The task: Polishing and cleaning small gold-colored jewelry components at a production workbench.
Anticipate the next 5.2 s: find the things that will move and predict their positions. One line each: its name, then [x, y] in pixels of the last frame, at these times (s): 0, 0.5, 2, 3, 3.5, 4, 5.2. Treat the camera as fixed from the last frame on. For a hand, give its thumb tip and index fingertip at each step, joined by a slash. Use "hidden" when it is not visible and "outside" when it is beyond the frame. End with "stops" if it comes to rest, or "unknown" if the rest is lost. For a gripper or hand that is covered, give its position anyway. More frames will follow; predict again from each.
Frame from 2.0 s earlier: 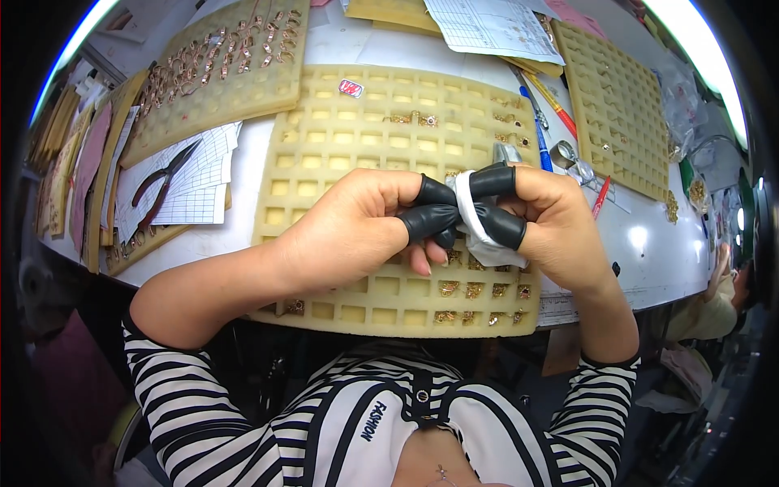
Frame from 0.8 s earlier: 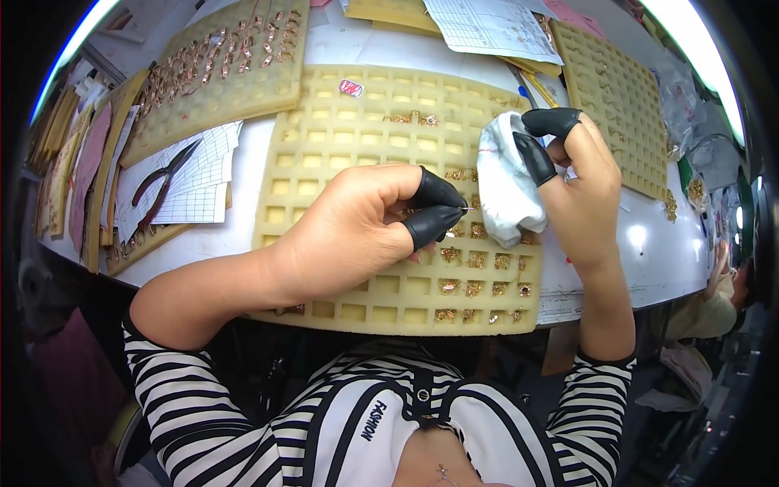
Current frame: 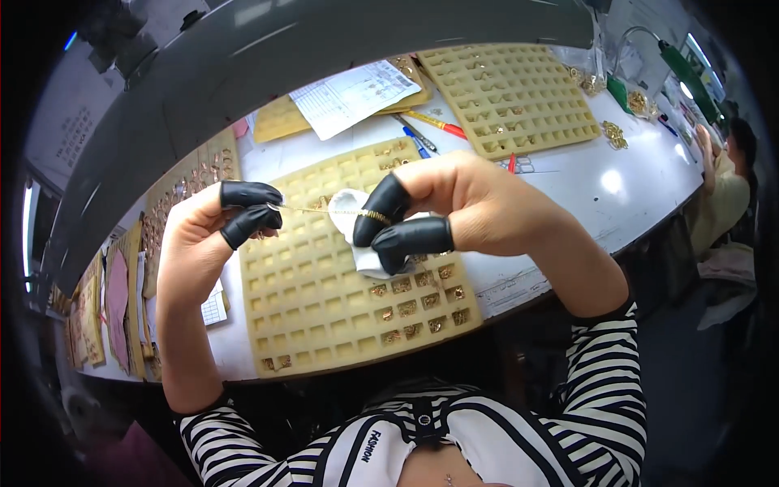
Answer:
white polishing cloth glove: [355, 229] [355, 229] [355, 229] [383, 228] [385, 238] [377, 251] [382, 255]
thin gold chain: [278, 362] [278, 362] [278, 362] [285, 359] [302, 298] [341, 274] hidden
left hand: [263, 213]/[272, 194] [363, 66]/[367, 59] [324, 128]/[324, 115] [281, 361]/[272, 354] [333, 246]/[342, 233] [350, 240]/[357, 232] [357, 255]/[369, 246]
right hand: [394, 249]/[372, 234] [515, 57]/[507, 49] [447, 101]/[433, 101] [386, 187]/[389, 192] [395, 212]/[365, 204] [386, 236]/[375, 230] [384, 238]/[378, 227]

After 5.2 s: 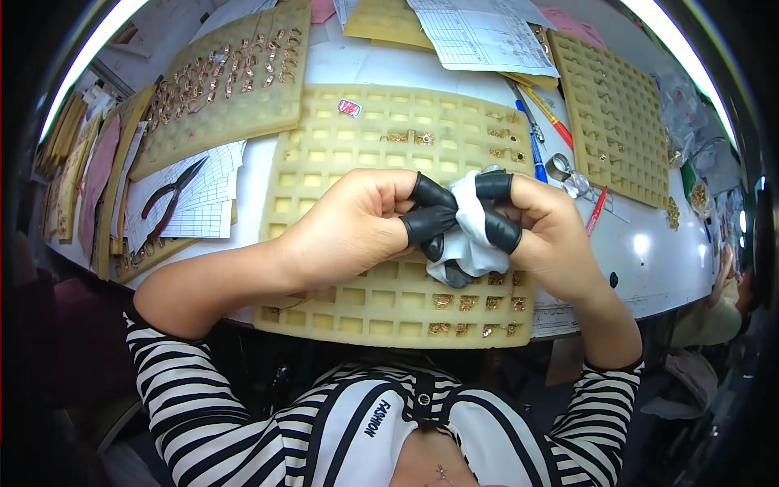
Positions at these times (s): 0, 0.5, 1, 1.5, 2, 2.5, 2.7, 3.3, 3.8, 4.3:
white polishing cloth glove: [471, 237] [481, 230] [487, 225] [478, 242] [486, 236] [488, 231] [490, 225] [470, 244] [558, 171] [497, 203]
thin gold chain: hidden [465, 215] [464, 212] [461, 214] [464, 214] [464, 208] [463, 202] [444, 159] [426, 123] [285, 163]
left hand: [440, 224]/[455, 218] [443, 231]/[462, 222] [449, 223]/[461, 217] [440, 227]/[459, 225] [437, 225]/[454, 226] [440, 216]/[450, 226] [440, 207]/[449, 230] [437, 221]/[446, 237] [326, 141]/[365, 127] [249, 106]/[326, 81]
right hand: [478, 217]/[473, 200] [496, 206]/[483, 199] [496, 194]/[484, 188] [484, 215]/[471, 201] [490, 207]/[481, 193] [499, 198]/[488, 181] [503, 189]/[491, 174] [479, 213]/[467, 199] [578, 128]/[565, 116] [519, 168]/[497, 144]

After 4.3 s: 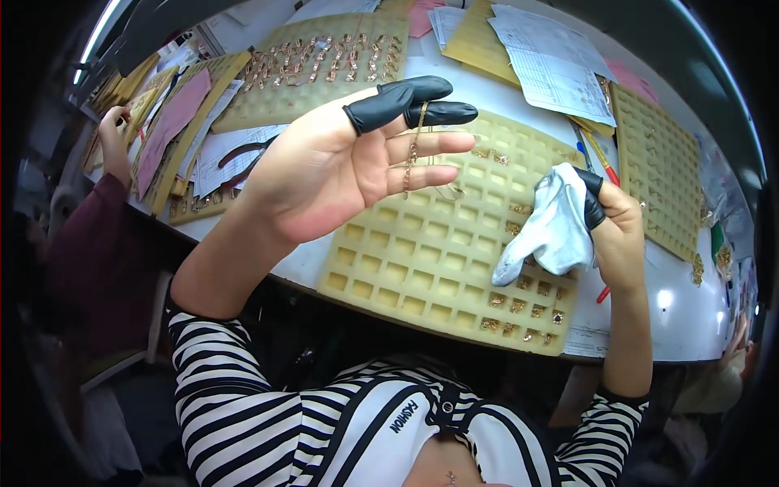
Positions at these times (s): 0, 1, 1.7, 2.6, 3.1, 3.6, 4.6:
white polishing cloth glove: [554, 225] [517, 231] [536, 247] [516, 254] [523, 252] [522, 255] [532, 251]
thin gold chain: [415, 144] [505, 203] [523, 216] stops
left hand: [390, 90]/[446, 91] [510, 177]/[526, 178] [496, 223]/[507, 227] [484, 238]/[502, 246] [494, 229]/[504, 219] [497, 231]/[511, 220] [499, 233]/[508, 224]
right hand: [576, 199]/[561, 175] [536, 211]/[537, 196] [556, 217]/[553, 203] [534, 246]/[537, 227] [546, 230]/[540, 213] [535, 234]/[530, 219] [548, 224]/[541, 208]

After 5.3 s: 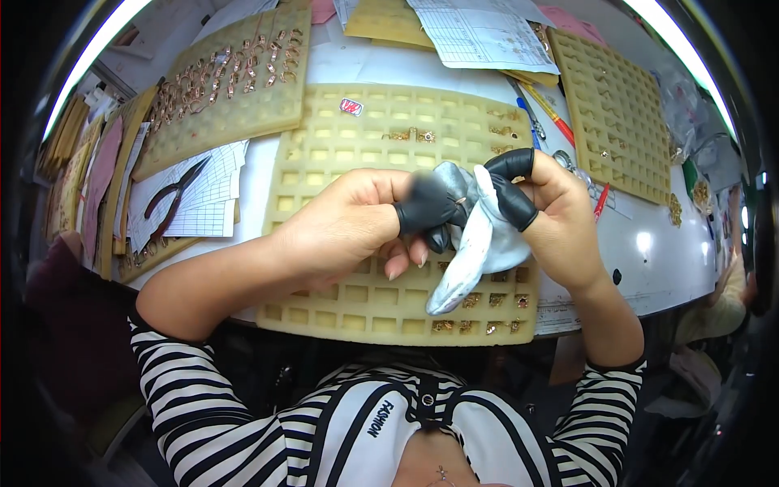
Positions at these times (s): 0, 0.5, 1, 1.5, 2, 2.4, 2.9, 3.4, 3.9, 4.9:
white polishing cloth glove: [478, 237] [474, 245] [540, 210] [534, 212] [519, 219] [488, 204] [476, 205] [472, 206] [549, 253] [549, 253]
thin gold chain: [460, 201] [461, 209] [459, 204] [459, 205] [459, 205] [462, 206] [465, 218] [431, 238] [507, 206] [638, 165]
left hand: [437, 212]/[446, 223] [442, 215]/[448, 229] [440, 207]/[448, 224] [439, 208]/[445, 226] [439, 208]/[444, 226] [439, 214]/[450, 224] [442, 229]/[453, 232] [402, 258]/[421, 240] [411, 212]/[435, 196] [621, 147]/[622, 149]
right hand: [496, 195]/[488, 178] [486, 204]/[478, 194] [571, 146]/[571, 132] [552, 154]/[556, 141] [530, 169]/[532, 156] [507, 191]/[503, 171] [504, 203]/[481, 176] [437, 232]/[441, 175] [549, 250]/[532, 230] [663, 164]/[659, 149]

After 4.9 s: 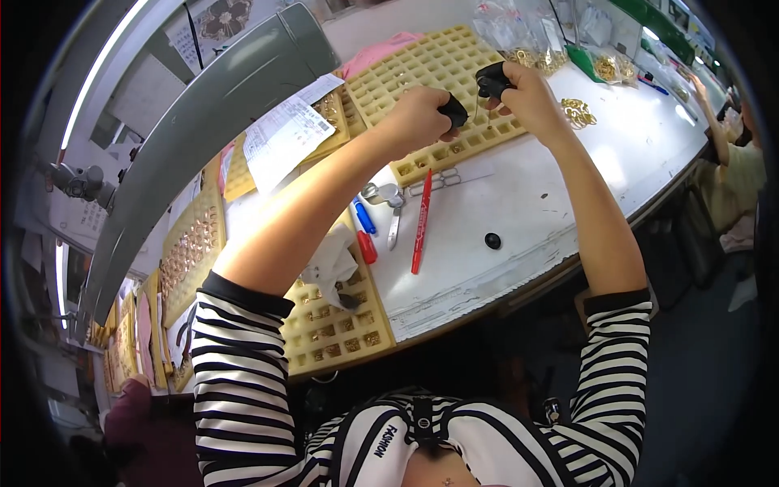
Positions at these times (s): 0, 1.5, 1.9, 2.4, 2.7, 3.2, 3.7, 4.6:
white polishing cloth glove: [329, 265] [222, 239] [272, 214] [392, 225] [405, 223] stops
thin gold chain: hidden [370, 297] [370, 297] [372, 295] [374, 294] [381, 289] [324, 264] [294, 183]
red marker pen: [421, 222] [410, 212] [327, 220] [414, 282] [388, 321] [397, 287] [316, 233] [317, 186]
left hand: [443, 124]/[454, 121] [194, 261]/[197, 243] [234, 272]/[235, 230] [312, 316]/[316, 306] [318, 311]/[322, 301] [311, 301]/[319, 294] [298, 359]/[299, 347] [279, 215]/[291, 195]
right hand: [502, 92]/[487, 84] [385, 206]/[368, 192] [289, 214]/[278, 191] [422, 258]/[386, 242] [377, 308]/[372, 303] [377, 277]/[358, 265] [310, 216]/[297, 216] [310, 172]/[313, 164]

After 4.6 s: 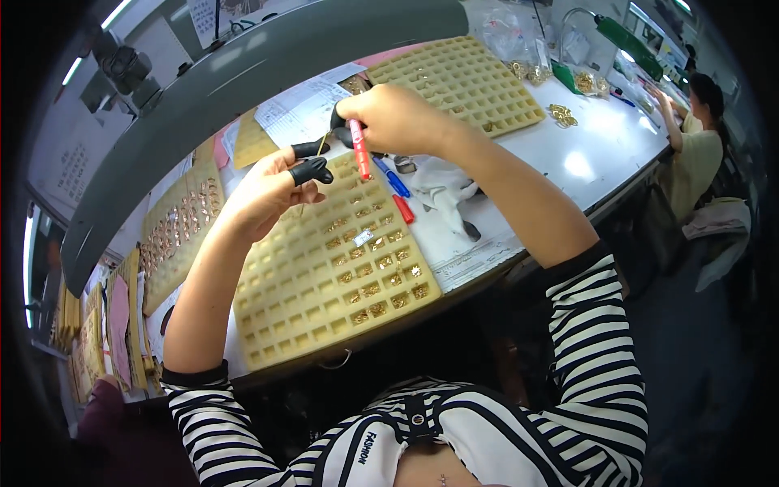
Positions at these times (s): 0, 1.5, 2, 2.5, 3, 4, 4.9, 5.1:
thin gold chain: [321, 149] [509, 85] hidden hidden hidden hidden hidden hidden
red marker pen: [359, 146] [532, 109] [524, 119] [434, 263] [436, 251] [253, 267] hidden hidden
yellow compartment tray: [331, 268] [331, 268] [331, 268] [305, 270] [306, 265] [338, 287] [327, 299] [328, 303]
left hand: [318, 170]/[324, 156] [506, 55]/[512, 58] [362, 134]/[358, 123] [212, 338]/[207, 312] [225, 285]/[221, 275] [276, 361]/[271, 333] [261, 353]/[267, 324] [262, 356]/[264, 325]
right hand: [354, 131]/[358, 125] [537, 109]/[534, 102] [514, 106]/[499, 90] [434, 248]/[405, 240] [424, 244]/[405, 230] [249, 257]/[246, 258] [116, 70]/[122, 64] [138, 55]/[146, 48]

